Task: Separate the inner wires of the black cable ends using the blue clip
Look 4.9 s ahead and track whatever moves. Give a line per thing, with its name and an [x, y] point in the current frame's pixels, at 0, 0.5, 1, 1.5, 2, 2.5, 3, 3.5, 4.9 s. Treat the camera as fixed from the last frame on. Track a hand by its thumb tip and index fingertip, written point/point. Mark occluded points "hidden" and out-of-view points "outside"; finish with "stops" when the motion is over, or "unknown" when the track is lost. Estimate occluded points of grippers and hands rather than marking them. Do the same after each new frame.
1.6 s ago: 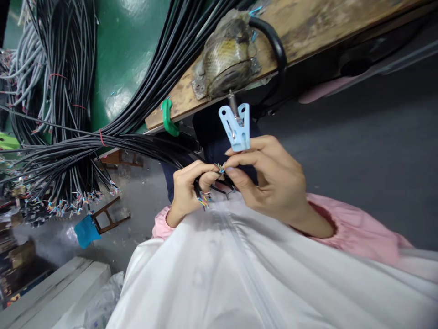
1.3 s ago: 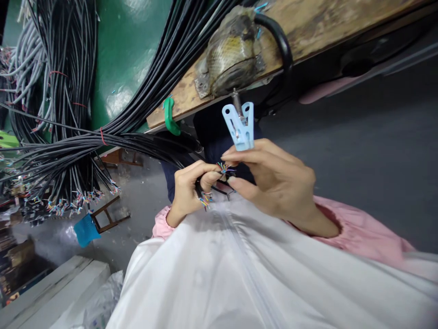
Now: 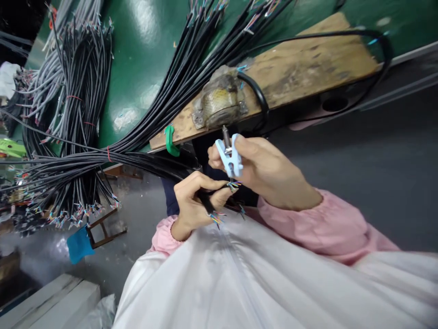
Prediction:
left hand: [242, 191]/[228, 190] [247, 194]/[231, 191] [208, 193]/[208, 177] [222, 193]/[216, 188] [225, 192]/[225, 191] [224, 195]/[223, 195] [225, 211]/[237, 212] [237, 207]/[229, 203] [255, 179]/[227, 194]
right hand: [229, 139]/[211, 162] [251, 140]/[227, 169] [216, 211]/[226, 217] [223, 182]/[218, 186] [239, 180]/[231, 188] [226, 187]/[224, 195] [241, 182]/[236, 194] [233, 196]/[227, 202] [238, 135]/[212, 163]

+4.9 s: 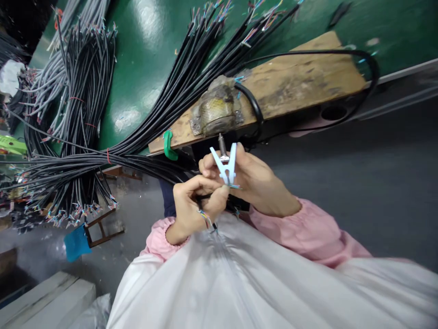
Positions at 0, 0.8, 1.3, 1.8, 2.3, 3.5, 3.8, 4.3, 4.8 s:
left hand: [247, 188]/[221, 200] [196, 194]/[195, 190] [219, 197]/[210, 195] [220, 220]/[215, 210] [208, 205]/[214, 196] [230, 212]/[217, 209] [232, 211]/[220, 207] [233, 206]/[218, 206] [232, 193]/[224, 199]
right hand: [232, 145]/[208, 169] [208, 210]/[210, 214] [209, 188]/[210, 190] [214, 208]/[224, 215] [216, 188]/[214, 198] [223, 193]/[224, 202] [224, 194]/[219, 202] [232, 170]/[226, 180] [228, 150]/[218, 170]

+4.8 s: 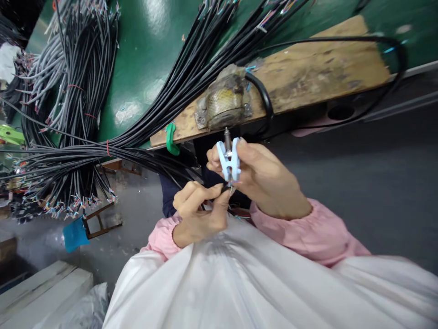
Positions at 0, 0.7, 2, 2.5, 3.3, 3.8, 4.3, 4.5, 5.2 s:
bundle of black cables: [151, 160] [152, 159] [145, 156] [142, 157] [134, 155] [136, 170] [140, 166] [143, 167] [148, 167]
left hand: [235, 188]/[226, 195] [237, 193]/[223, 200] [165, 110]/[161, 111] [148, 68]/[142, 93] [270, 29]/[250, 44] [245, 213]/[272, 201] [203, 190]/[202, 196] [207, 192]/[207, 198] [222, 196]/[215, 201]
right hand: [235, 143]/[222, 165] [249, 166]/[230, 173] [190, 198]/[182, 176] [176, 207]/[176, 195] [165, 209]/[159, 198] unknown

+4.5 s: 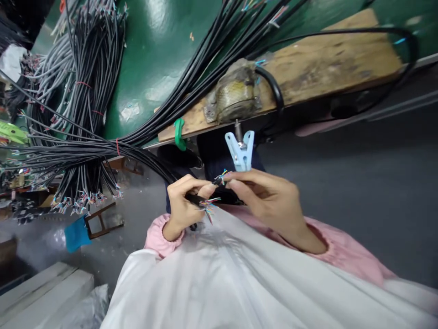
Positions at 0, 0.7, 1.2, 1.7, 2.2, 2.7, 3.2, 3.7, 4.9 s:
bundle of black cables: [152, 161] [157, 160] [158, 159] [158, 159] [159, 158] [159, 159] [159, 157] [160, 156] [156, 160]
left hand: [218, 184]/[216, 191] [234, 187]/[225, 193] [228, 186]/[227, 194] [239, 194]/[246, 179] [233, 201]/[243, 208] [253, 198]/[234, 200] [258, 177]/[228, 190] [266, 174]/[236, 191] [228, 193]/[229, 191]
right hand: [227, 181]/[218, 184] [247, 174]/[242, 177] [237, 180]/[230, 187] [237, 180]/[233, 186] [248, 177]/[244, 186] [250, 182]/[244, 192] [260, 123]/[227, 154] [270, 122]/[226, 155] [228, 191]/[220, 188]

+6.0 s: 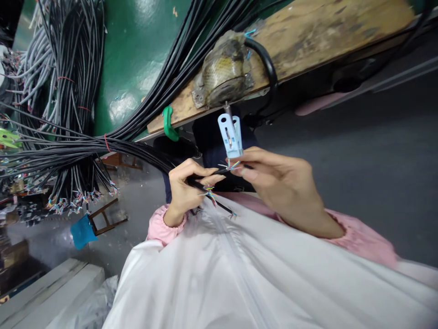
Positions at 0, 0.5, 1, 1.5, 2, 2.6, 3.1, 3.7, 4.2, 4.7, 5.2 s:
left hand: [236, 180]/[218, 177] [242, 190]/[224, 180] [233, 181]/[212, 178] [240, 194]/[222, 189] [241, 175]/[222, 180] [249, 157]/[229, 170] [238, 181]/[231, 174] [218, 172]/[214, 168] [227, 169]/[219, 171] [234, 173]/[233, 172] [267, 188]/[268, 181]
right hand: [226, 171]/[225, 170] [228, 170]/[231, 178] [223, 166]/[222, 168] [233, 173]/[231, 184] [217, 127]/[222, 146] [245, 107]/[221, 144] [244, 153]/[234, 163] [228, 166]/[224, 169] [222, 162]/[226, 171] [265, 152]/[256, 164] [281, 170]/[296, 192]

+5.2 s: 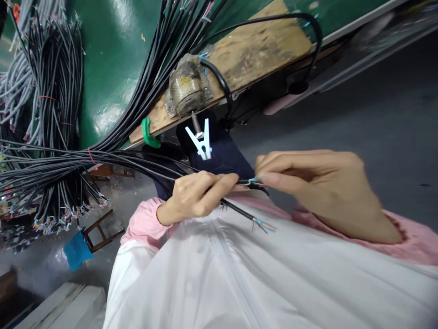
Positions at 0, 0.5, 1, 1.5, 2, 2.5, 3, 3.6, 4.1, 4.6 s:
left hand: [238, 187]/[238, 180] [201, 184]/[203, 188] [203, 181]/[211, 180] [205, 185]/[208, 191] [206, 188]/[213, 190] [207, 167]/[215, 174] [216, 180]/[222, 183] [188, 177]/[186, 180] [192, 176]/[193, 184] [185, 174]/[188, 192]
right hand: [245, 170]/[259, 188] [203, 173]/[204, 181] [201, 171]/[201, 181] [205, 173]/[202, 183] [213, 160]/[211, 172] [204, 121]/[192, 152] [216, 145]/[208, 161] [195, 170]/[193, 172] [194, 169]/[194, 178] [194, 174]/[191, 175]

